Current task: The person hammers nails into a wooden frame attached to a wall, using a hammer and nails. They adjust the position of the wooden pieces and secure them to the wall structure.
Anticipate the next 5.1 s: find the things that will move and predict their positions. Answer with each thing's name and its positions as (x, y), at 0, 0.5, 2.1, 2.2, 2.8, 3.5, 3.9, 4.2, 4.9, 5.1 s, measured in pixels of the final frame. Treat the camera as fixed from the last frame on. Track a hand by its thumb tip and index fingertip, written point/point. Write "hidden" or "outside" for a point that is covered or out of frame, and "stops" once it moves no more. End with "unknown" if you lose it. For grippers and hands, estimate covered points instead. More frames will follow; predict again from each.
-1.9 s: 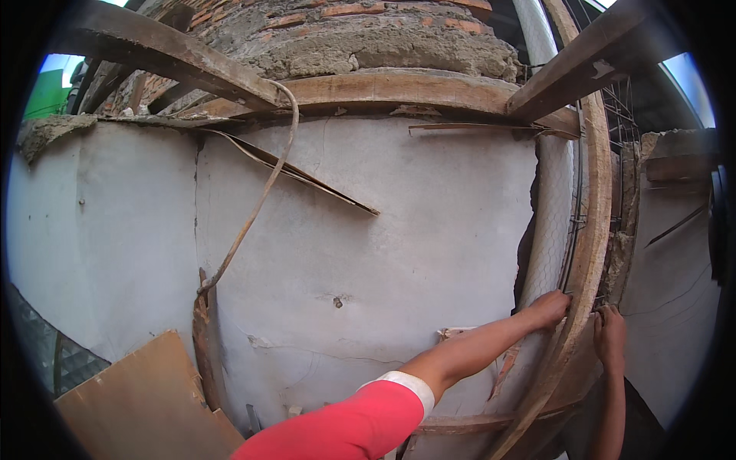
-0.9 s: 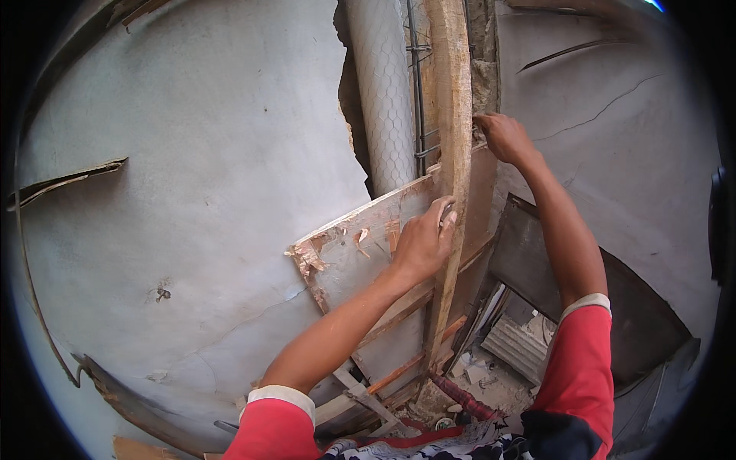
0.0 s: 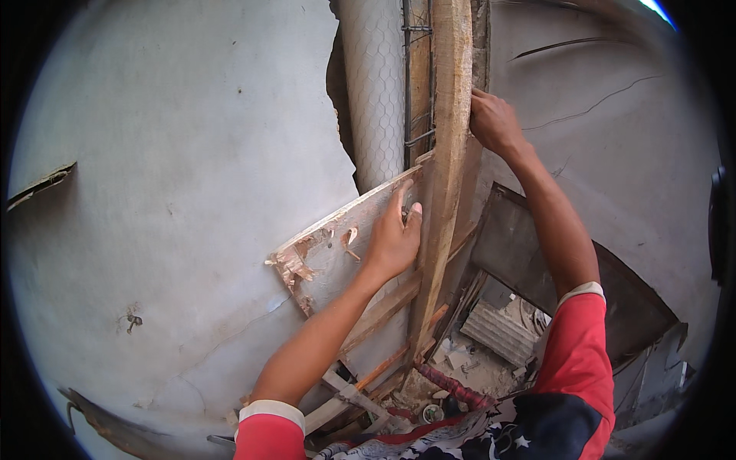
thin tie wire: hidden hidden hidden hidden (459, 118) (457, 121) (447, 124) (449, 123) (395, 141) (394, 142)
bunch of steel nails: (406, 213) (420, 193) (426, 182) (428, 183) (379, 157) (397, 135) (406, 125) (396, 119) (367, 152) (365, 154)
left hand: (417, 204)/(405, 181) (429, 187)/(421, 172) (452, 197)/(426, 176) (452, 197)/(429, 177) (396, 160)/(393, 148) (401, 131)/(391, 128) (407, 128)/(396, 120) (412, 124)/(402, 114) (391, 149)/(381, 147) (389, 149)/(380, 148)
right hand: (466, 106)/(461, 102) (447, 104)/(441, 95) (464, 126)/(460, 123) (464, 125)/(460, 122) (474, 117)/(472, 107) (458, 102)/(452, 96) (453, 117)/(446, 110) (457, 116)/(448, 101) (415, 112)/(409, 94) (409, 100)/(402, 88)

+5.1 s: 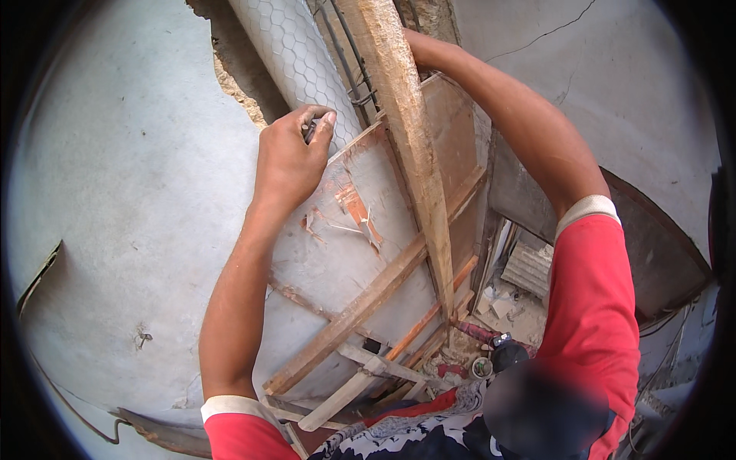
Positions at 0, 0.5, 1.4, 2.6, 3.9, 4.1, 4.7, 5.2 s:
thin tie wire: (363, 100) (365, 98) hidden (367, 98) (434, 108) (424, 135) (425, 111) (418, 123)
bunch of steel nails: (309, 129) (348, 123) hidden hidden hidden hidden hidden hidden
left hand: (331, 117)/(327, 116) (342, 127)/(342, 118) (359, 114)/(362, 114) (347, 122)/(362, 117) (383, 149)/(391, 139) (407, 133)/(410, 123) (410, 110)/(432, 97) (403, 117)/(412, 105)
right hand: (364, 53)/(359, 42) (362, 55)/(356, 45) (358, 56)/(356, 53) (378, 81)/(364, 69) (446, 112)/(458, 129) (439, 140)/(443, 139) (422, 117)/(423, 146) (429, 130)/(443, 136)

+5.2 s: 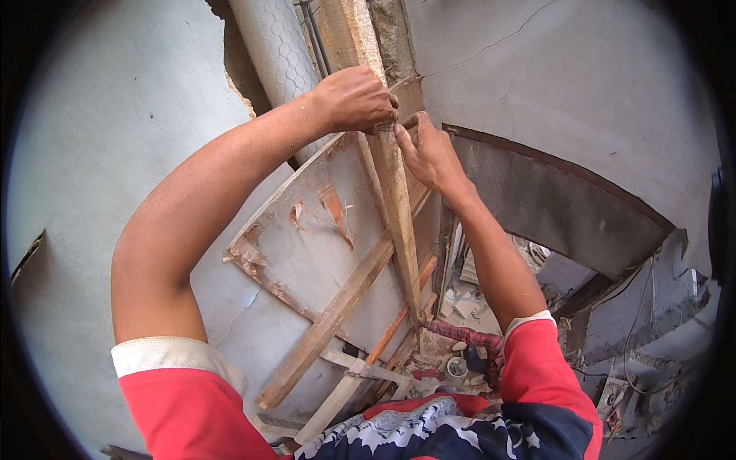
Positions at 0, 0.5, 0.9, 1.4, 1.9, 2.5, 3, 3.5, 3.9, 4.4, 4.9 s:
metal pincers with green handles: hidden hidden hidden hidden hidden (438, 388) (463, 269) (428, 158) (416, 149) (421, 169) (422, 159)
left hand: (371, 121)/(378, 110) (368, 124)/(393, 107) (363, 120)/(386, 109) unknown
right hand: (394, 131)/(405, 136) (389, 133)/(409, 139) (394, 121)/(386, 144) (422, 200)/(401, 216) (354, 381)/(351, 371) (440, 369)/(433, 362) (465, 272)/(464, 262) (446, 189)/(437, 155) (440, 176)/(420, 142) (414, 209)/(415, 177) (438, 185)/(449, 170)

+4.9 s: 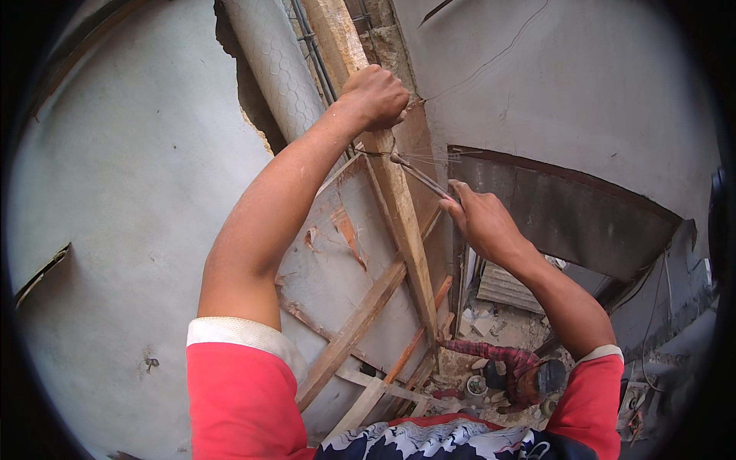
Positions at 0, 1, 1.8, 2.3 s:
metal pincers with green handles: (428, 182) (435, 174) (441, 175) (435, 160)
right hand: (444, 205)/(454, 191) (453, 192)/(444, 184) (464, 200)/(455, 181) (469, 177)/(455, 159)

